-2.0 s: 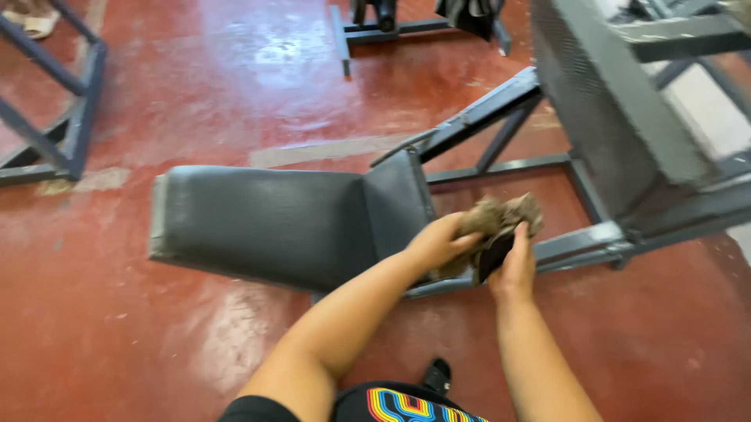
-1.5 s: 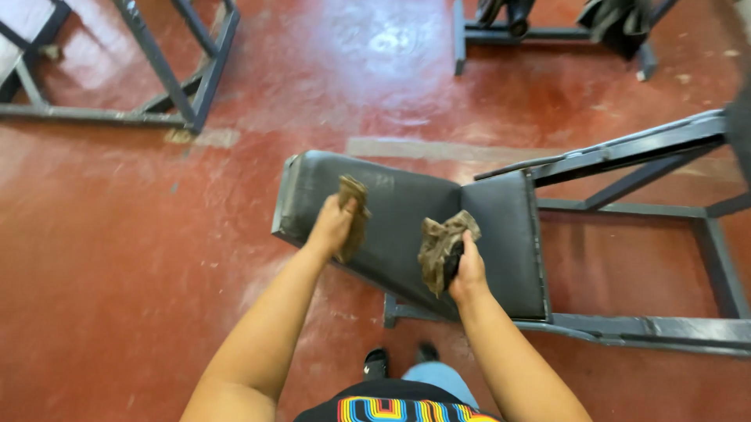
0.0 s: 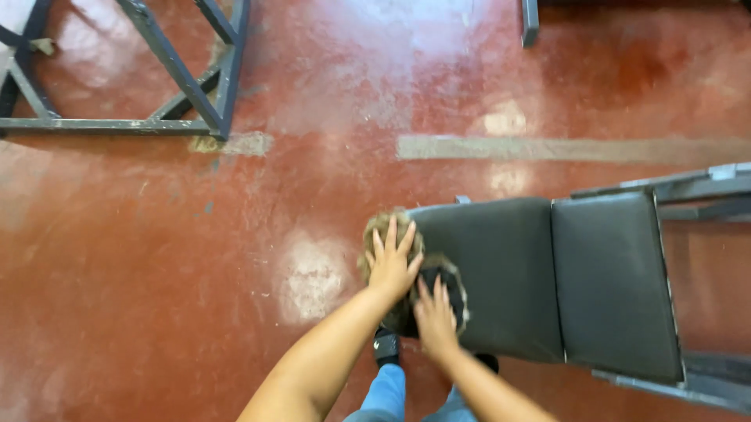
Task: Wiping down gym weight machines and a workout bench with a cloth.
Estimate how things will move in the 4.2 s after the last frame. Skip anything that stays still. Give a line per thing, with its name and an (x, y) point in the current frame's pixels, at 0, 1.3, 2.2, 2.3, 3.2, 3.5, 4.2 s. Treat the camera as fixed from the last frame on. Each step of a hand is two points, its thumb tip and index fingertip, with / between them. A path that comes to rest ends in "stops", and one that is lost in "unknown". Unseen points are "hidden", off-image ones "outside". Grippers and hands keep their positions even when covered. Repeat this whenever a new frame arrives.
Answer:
tan round cloth: (390, 240) (416, 222) (411, 223) (411, 224) (411, 225) (410, 224) (416, 221)
black and tan round cloth: (441, 291) (485, 270) (471, 211) (474, 213) (467, 226) (444, 210) (456, 261)
left hand: (423, 260)/(413, 226) (439, 250)/(446, 230) (439, 250)/(441, 230) (439, 250)/(440, 230) (439, 250)/(439, 230) (439, 250)/(439, 230) (444, 246)/(444, 226)
right hand: (419, 306)/(422, 280) (465, 275)/(472, 264) (455, 219)/(452, 206) (460, 213)/(459, 202) (457, 228)/(460, 217) (435, 212)/(430, 208) (442, 288)/(444, 261)

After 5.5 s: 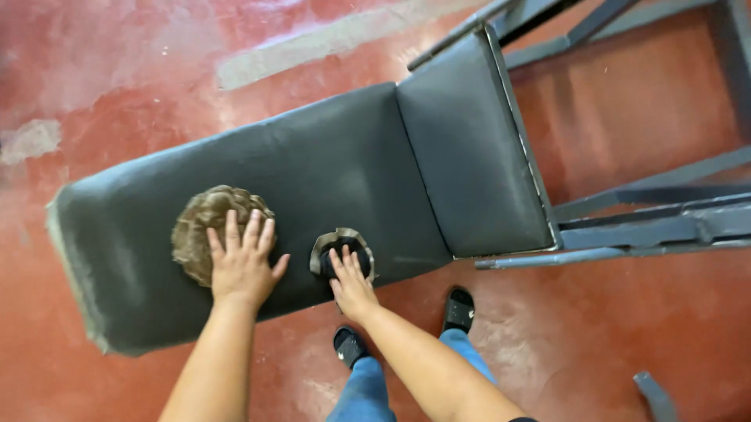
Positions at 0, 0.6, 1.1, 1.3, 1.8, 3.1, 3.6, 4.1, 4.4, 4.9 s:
tan round cloth: (221, 231) (332, 200) (389, 191) (388, 206) (418, 219) (397, 152) (279, 190) (334, 118) (341, 110) (377, 192)
black and tan round cloth: (341, 258) (395, 229) (423, 216) (422, 224) (441, 247) (420, 180) (342, 180) (375, 123) (374, 115) (400, 193)
left hand: (282, 258)/(265, 222) (365, 246)/(363, 212) (404, 228)/(409, 205) (401, 235)/(409, 219) (427, 244)/(435, 235) (410, 196)/(416, 168) (332, 227)/(321, 186) (374, 153)/(361, 118) (368, 129)/(365, 112) (396, 209)/(396, 196)
right hand: (334, 282)/(331, 251) (378, 234)/(387, 218) (412, 220)/(418, 209) (410, 234)/(418, 219) (433, 257)/(441, 246) (414, 187)/(419, 181) (328, 207)/(328, 176) (365, 135)/(364, 119) (367, 129)/(368, 114) (398, 211)/(400, 197)

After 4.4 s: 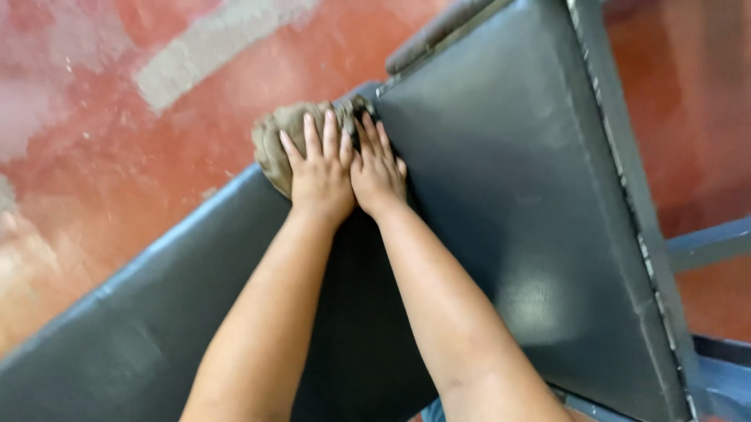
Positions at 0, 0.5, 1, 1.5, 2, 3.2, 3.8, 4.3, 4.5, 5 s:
tan round cloth: (299, 143) (385, 262) (458, 416) (571, 417) (484, 272) (488, 113) (460, 140) (576, 194) (575, 201) (596, 302)
black and tan round cloth: (366, 127) (427, 244) (540, 397) (604, 359) (522, 209) (615, 13) (598, 1) (579, 2) (581, 9) (688, 192)
left hand: (354, 167)/(346, 134) (419, 291)/(417, 263) outside/(484, 405) outside/(598, 390) (515, 282)/(479, 258) (580, 93)/(536, 63) (547, 152)/(502, 121) (717, 229)/(691, 201) (710, 236)/(685, 215) (692, 354)/(693, 324)
right hand: (357, 157)/(356, 125) (426, 275)/(428, 248) outside/(542, 413) (636, 414)/(590, 379) (525, 255)/(497, 226) (592, 81)/(574, 28) (572, 84)/(562, 10) (559, 77)/(547, 6) (558, 80)/(554, 8) (636, 236)/(694, 185)

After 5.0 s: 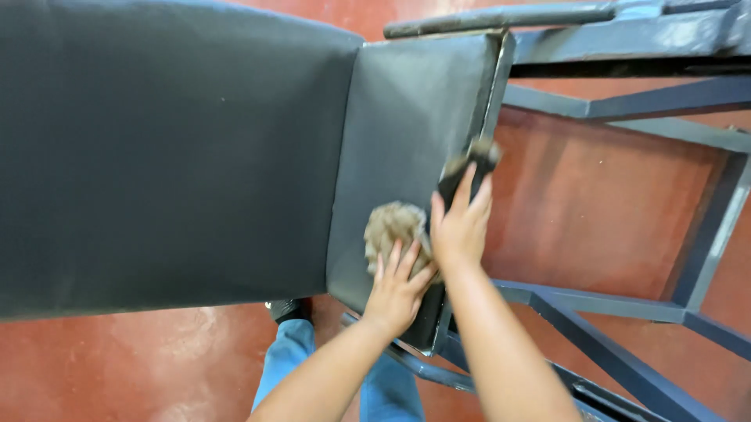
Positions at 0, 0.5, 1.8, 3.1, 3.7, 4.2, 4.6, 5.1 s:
tan round cloth: (395, 236) (375, 326) outside hidden hidden hidden hidden hidden
black and tan round cloth: (467, 173) (432, 314) outside hidden hidden hidden hidden hidden
left hand: (427, 283)/(436, 264) (386, 379)/(401, 364) outside unknown
right hand: (435, 194)/(471, 167) (408, 343)/(437, 309) outside unknown

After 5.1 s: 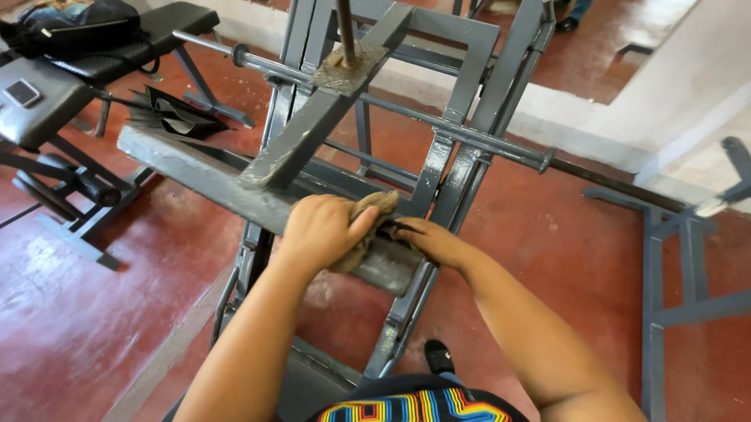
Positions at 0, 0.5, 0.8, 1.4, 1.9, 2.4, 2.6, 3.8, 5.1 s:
tan round cloth: (364, 223) (420, 240) (424, 227) (423, 226) (423, 234) (432, 216) (426, 207) (495, 230) (483, 137)
black and tan round cloth: (400, 230) (430, 228) (420, 240) (413, 230) (448, 242) (416, 228) (411, 220) (445, 223) (564, 135)
left hand: (374, 214)/(346, 227) (435, 227)/(408, 240) (432, 216)/(414, 238) (421, 201)/(408, 232) (427, 206)/(410, 236) (434, 203)/(419, 225) (420, 194)/(414, 217) (474, 214)/(473, 232) (508, 172)/(512, 138)
right hand: (398, 237)/(390, 228) (431, 234)/(424, 227) (429, 256)/(416, 241) (420, 238)/(410, 231) (457, 231)/(441, 235) (428, 241)/(410, 231) (422, 230)/(403, 224) (445, 230)/(440, 222) (573, 123)/(566, 129)

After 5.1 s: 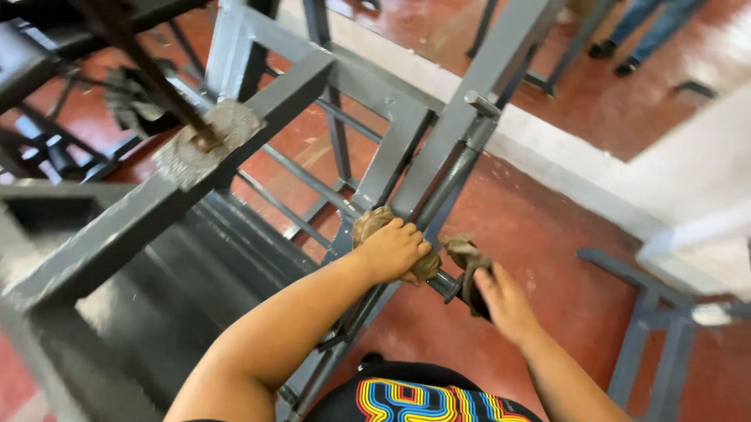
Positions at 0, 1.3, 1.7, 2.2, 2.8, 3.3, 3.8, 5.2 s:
tan round cloth: (390, 239) (513, 333) (509, 332) (527, 341) (526, 326) (520, 323) (497, 333) (537, 225)
black and tan round cloth: (471, 272) (575, 389) (594, 412) (585, 387) (562, 374) (557, 368) (545, 352) (553, 102)
left hand: (409, 288)/(422, 248) (541, 342)/(543, 321) (526, 373)/(537, 343) (569, 353)/(531, 330) (567, 319)/(531, 313) (570, 320)/(530, 316) (494, 332)/(464, 315) (564, 231)/(536, 254)
right hand: (474, 268)/(483, 258) (567, 401)/(576, 370) (593, 399)/(569, 378) (575, 399)/(568, 377) (564, 377)/(537, 360) (568, 378)/(541, 365) (535, 363)/(525, 351) (552, 62)/(536, 83)

